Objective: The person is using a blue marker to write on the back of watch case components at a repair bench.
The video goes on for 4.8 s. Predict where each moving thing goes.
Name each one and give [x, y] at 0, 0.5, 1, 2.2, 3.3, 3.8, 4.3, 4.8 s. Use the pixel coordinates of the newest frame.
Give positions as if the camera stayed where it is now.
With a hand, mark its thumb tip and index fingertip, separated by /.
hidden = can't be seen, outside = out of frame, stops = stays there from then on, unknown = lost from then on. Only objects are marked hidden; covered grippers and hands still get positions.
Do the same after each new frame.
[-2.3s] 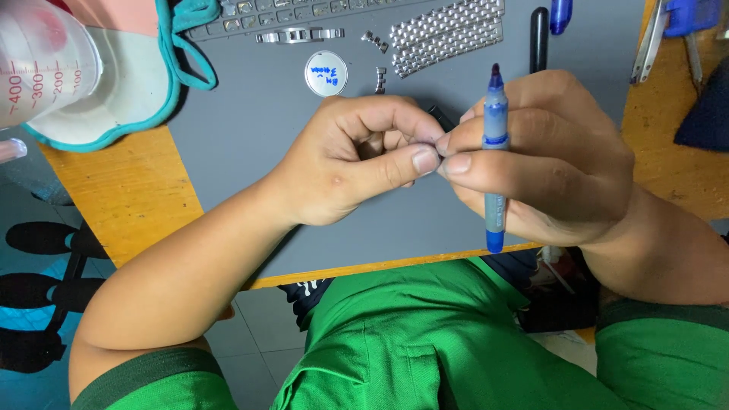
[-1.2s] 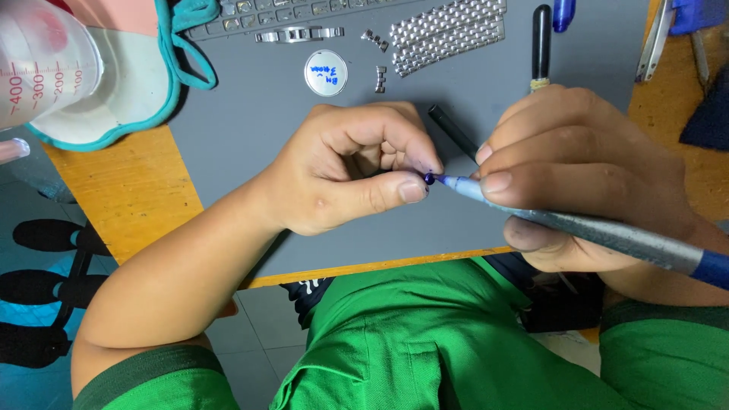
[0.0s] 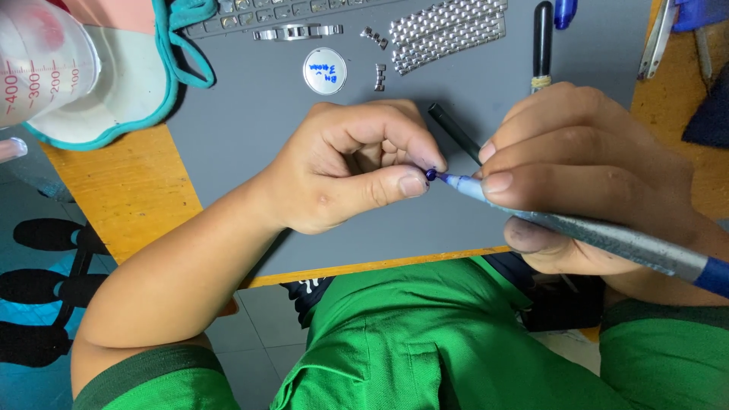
right hand: [515, 224]/[498, 184] [511, 227]/[497, 182] [511, 234]/[498, 189] [506, 235]/[496, 189] [510, 235]/[493, 188] [506, 234]/[491, 187] [511, 232]/[495, 186] [513, 231]/[499, 183]

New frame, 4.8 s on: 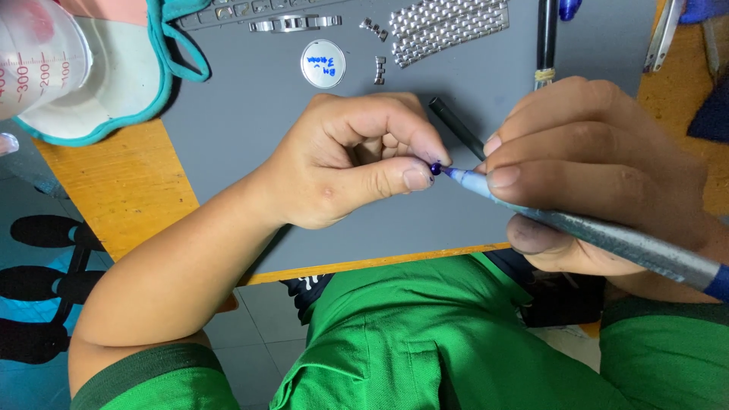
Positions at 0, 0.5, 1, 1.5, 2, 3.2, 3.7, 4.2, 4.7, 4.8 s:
blue marker pen: [592, 230] [620, 77] [605, 60] [591, 110] [575, 100] [558, 123] [581, 131] [583, 136] [561, 132] [563, 132]
tiny blue watch crown: [435, 169] [420, 212] [406, 191] [395, 175] [386, 162] stops
left hand: [427, 174]/[440, 159] [414, 224]/[417, 208] [365, 174]/[365, 179] [356, 167]/[367, 172] [389, 208]/[376, 175] [408, 214]/[387, 163] [406, 204]/[391, 173] [394, 215]/[385, 174] stops
right hand: [516, 226]/[503, 178] [659, 135]/[604, 95] [689, 109]/[680, 104] [582, 121]/[524, 100] [577, 110]/[535, 91] [552, 129]/[528, 88] [560, 118]/[538, 86] [554, 125]/[536, 86] [544, 134]/[531, 101] [545, 135]/[534, 101]

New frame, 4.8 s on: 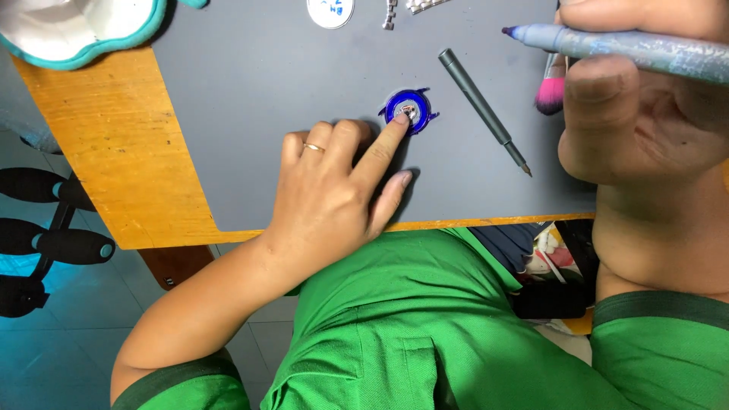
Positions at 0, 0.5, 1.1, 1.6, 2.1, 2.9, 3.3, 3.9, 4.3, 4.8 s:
blue marker pen: [621, 47] [646, 31] [511, 64] [503, 33] stops
tiny blue watch crown: [403, 112] [403, 112] [403, 112] hidden hidden hidden [425, 17] hidden hidden hidden
blue watch case: [408, 112] [408, 112] [408, 112] [419, 121] [415, 116] [460, 70] [419, 19] [441, 51] [446, 49] [450, 56]
left hand: [407, 172]/[401, 115] [385, 173]/[389, 131] [341, 173]/[341, 150] [407, 114]/[415, 88] [407, 141]/[420, 100] [453, 48]/[472, 33] outside [423, 20]/outside [419, 17]/outside [426, 28]/outside
right hand: [597, 56]/[582, 28] [579, 22]/[551, 29] [556, 42]/[505, 20] [437, 149]/[457, 93] [438, 140]/[444, 93] [493, 52]/[506, 23] outside [447, 46]/[457, 6] [446, 45]/[453, 17] [460, 35]/[470, 30]

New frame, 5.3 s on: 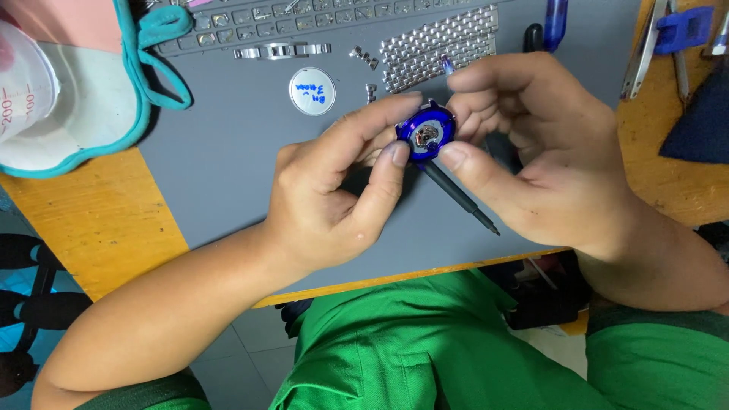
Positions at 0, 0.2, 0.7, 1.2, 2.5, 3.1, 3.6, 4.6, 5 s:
blue watch case: [427, 134] [421, 132] [427, 139] [432, 137] [434, 141] [440, 148] [427, 133] [410, 127] [418, 136]
left hand: [398, 149]/[405, 102] [392, 147]/[397, 99] [401, 154]/[403, 107] [404, 159]/[417, 120] [405, 159]/[415, 118] [410, 164]/[423, 129] [418, 148]/[410, 93] [407, 152]/[404, 79] [410, 159]/[414, 92]
right hand: [446, 150]/[463, 76] [446, 149]/[454, 79] [429, 156]/[436, 108] [434, 153]/[444, 114] [444, 148]/[446, 113] [447, 150]/[454, 127] [471, 141]/[481, 77] [428, 139]/[429, 137] [433, 140]/[447, 132]

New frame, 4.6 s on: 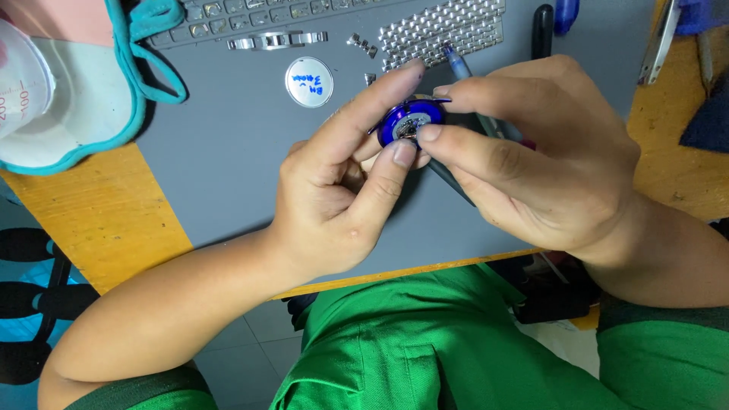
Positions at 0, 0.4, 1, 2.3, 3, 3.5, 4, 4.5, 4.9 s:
blue watch case: [411, 125] [419, 135] [421, 132] [430, 147] [396, 133] [400, 174] [404, 196] [395, 188] [395, 188]
blue marker cap: [565, 15] [565, 15] [565, 15] [565, 15] [565, 15] [565, 15] [610, 6] [537, 99] [521, 110]
pink-tipped brush with black handle: [542, 32] [542, 32] [542, 32] [542, 32] [542, 32] [542, 32] [542, 32] [541, 40] [540, 48]
left hand: [409, 152]/[404, 75] [411, 158]/[415, 88] [414, 162]/[411, 91] [413, 168]/[432, 106] [412, 139]/[425, 102] [408, 194]/[409, 176] [403, 218]/[425, 183] [381, 198]/[420, 155] [297, 131]/[307, 93]
right hand: [430, 137]/[431, 135] [435, 139]/[450, 130] [439, 134]/[455, 124] [434, 140]/[459, 120] [533, 61]/[550, 47] outside [598, 27]/outside [526, 98]/[514, 92] [478, 100]/[503, 100]

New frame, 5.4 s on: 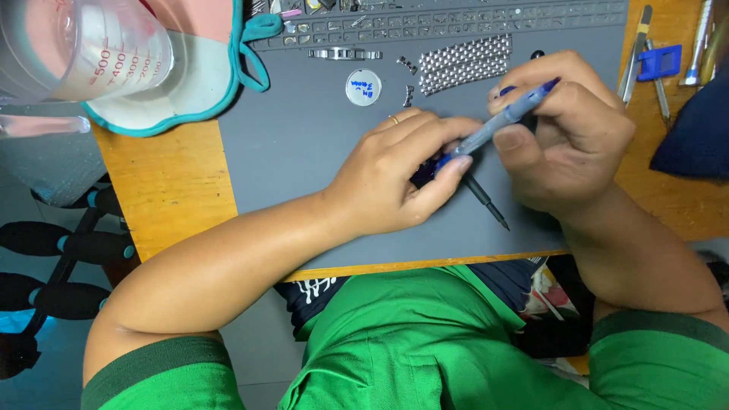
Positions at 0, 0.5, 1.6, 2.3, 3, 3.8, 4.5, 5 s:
blue marker pen: [497, 123] [470, 85] [460, 76] [556, 117] [559, 118] hidden hidden [583, 84]
blue marker cap: [508, 91] [650, 18] [660, 11] [436, 48] stops
round case back with blue writing: [363, 87] [363, 87] [363, 87] [363, 87] [404, 95] [397, 66] [398, 69] [411, 76]
pink-tipped brush with black handle: [538, 56] [545, 111] [545, 111] [545, 111] [545, 111] [545, 111] [545, 111] hidden
left hand: [465, 159]/[477, 126] [441, 117]/[454, 99] [428, 109]/[441, 90] [428, 143]/[397, 147] [417, 93]/[394, 90] [399, 45]/[418, 35] [406, 88]/[432, 46] [430, 99]/[441, 36]
right hand: [507, 126]/[502, 104] [644, 28]/outside [630, 19]/[611, 19] [484, 109]/[523, 103] [513, 100]/[525, 69] unknown

